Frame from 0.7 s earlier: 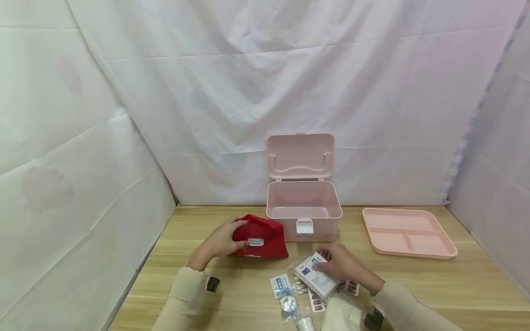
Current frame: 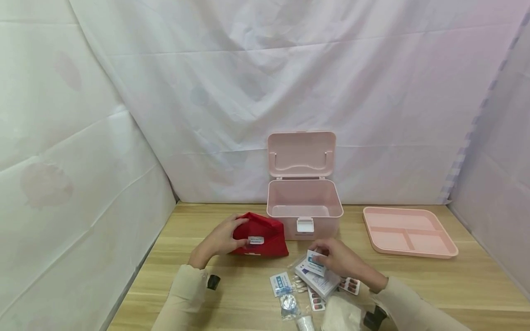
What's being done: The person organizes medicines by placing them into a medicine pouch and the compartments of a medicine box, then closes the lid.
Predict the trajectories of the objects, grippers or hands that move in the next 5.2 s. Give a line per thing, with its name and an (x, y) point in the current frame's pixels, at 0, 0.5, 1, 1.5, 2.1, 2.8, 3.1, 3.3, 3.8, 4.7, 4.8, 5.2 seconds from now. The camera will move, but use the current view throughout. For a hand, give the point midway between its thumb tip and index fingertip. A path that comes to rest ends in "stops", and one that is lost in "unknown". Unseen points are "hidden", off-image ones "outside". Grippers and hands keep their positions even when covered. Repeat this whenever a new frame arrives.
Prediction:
blue and white wipe sachet: (316, 262) (304, 254) (293, 240) (280, 229) (262, 223) (254, 231) (253, 236) (253, 235) (252, 237) (250, 239) (251, 240) (256, 240)
right hand: (311, 258) (298, 252) (288, 237) (275, 225) (257, 219) (250, 229) (250, 234) (251, 235) (251, 237) (251, 236) stops

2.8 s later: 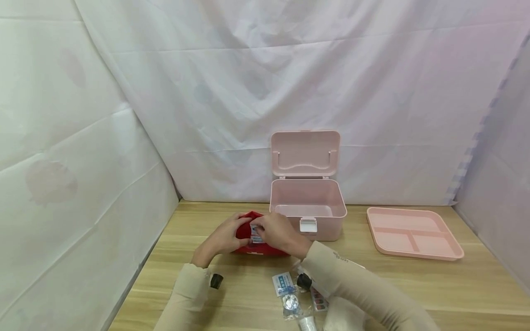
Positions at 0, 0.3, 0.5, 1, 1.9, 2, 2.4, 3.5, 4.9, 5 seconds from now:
right hand: (252, 229) (253, 233) (254, 234) (254, 237) (253, 236) (253, 235) (255, 232) (303, 239) (321, 271) (321, 272)

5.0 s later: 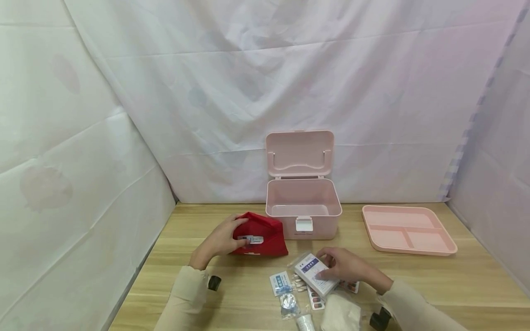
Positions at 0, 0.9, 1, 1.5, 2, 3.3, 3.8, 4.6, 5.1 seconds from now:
white dressing packet with purple label: (316, 274) (314, 270) (314, 269) (314, 268) (313, 266) (296, 235) (277, 219) (257, 219) (252, 231)
right hand: (317, 270) (314, 265) (313, 265) (310, 263) (309, 261) (297, 230) (276, 215) (259, 217) (255, 228)

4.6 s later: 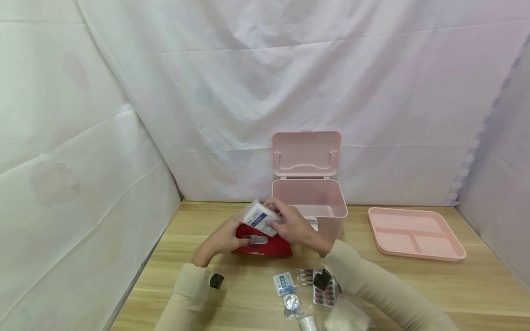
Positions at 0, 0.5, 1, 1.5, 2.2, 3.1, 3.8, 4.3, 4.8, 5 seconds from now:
white dressing packet with purple label: (262, 219) (257, 231) (252, 233) (247, 233) (247, 237) (250, 236) (259, 240) stops
right hand: (264, 217) (260, 228) (254, 232) (251, 238) (252, 246) (250, 237) (274, 244) (285, 262) (286, 273) (286, 275)

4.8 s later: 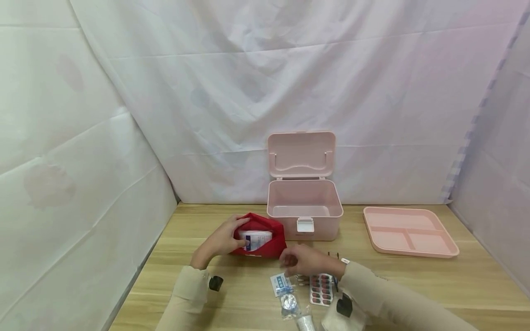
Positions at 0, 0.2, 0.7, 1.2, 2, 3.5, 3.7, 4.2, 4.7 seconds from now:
blue and white wipe sachet: (281, 284) (281, 284) (281, 283) (282, 280) (285, 271) (270, 237) (264, 232) (257, 238) (259, 241)
right hand: (283, 273) (282, 275) (282, 279) (285, 279) (286, 273) (273, 235) (266, 231) (258, 236) (259, 240)

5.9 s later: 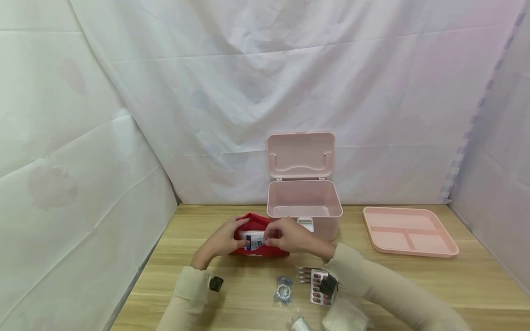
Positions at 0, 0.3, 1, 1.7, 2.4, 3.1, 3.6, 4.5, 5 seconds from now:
wrapped white bandage roll: (300, 325) (300, 325) (300, 325) (303, 324) (305, 323) (302, 302) (298, 285) (275, 239) (266, 223)
right hand: (265, 245) (275, 256) (290, 310) (305, 330) (305, 327) (302, 305) (294, 282) (275, 238) (267, 222)

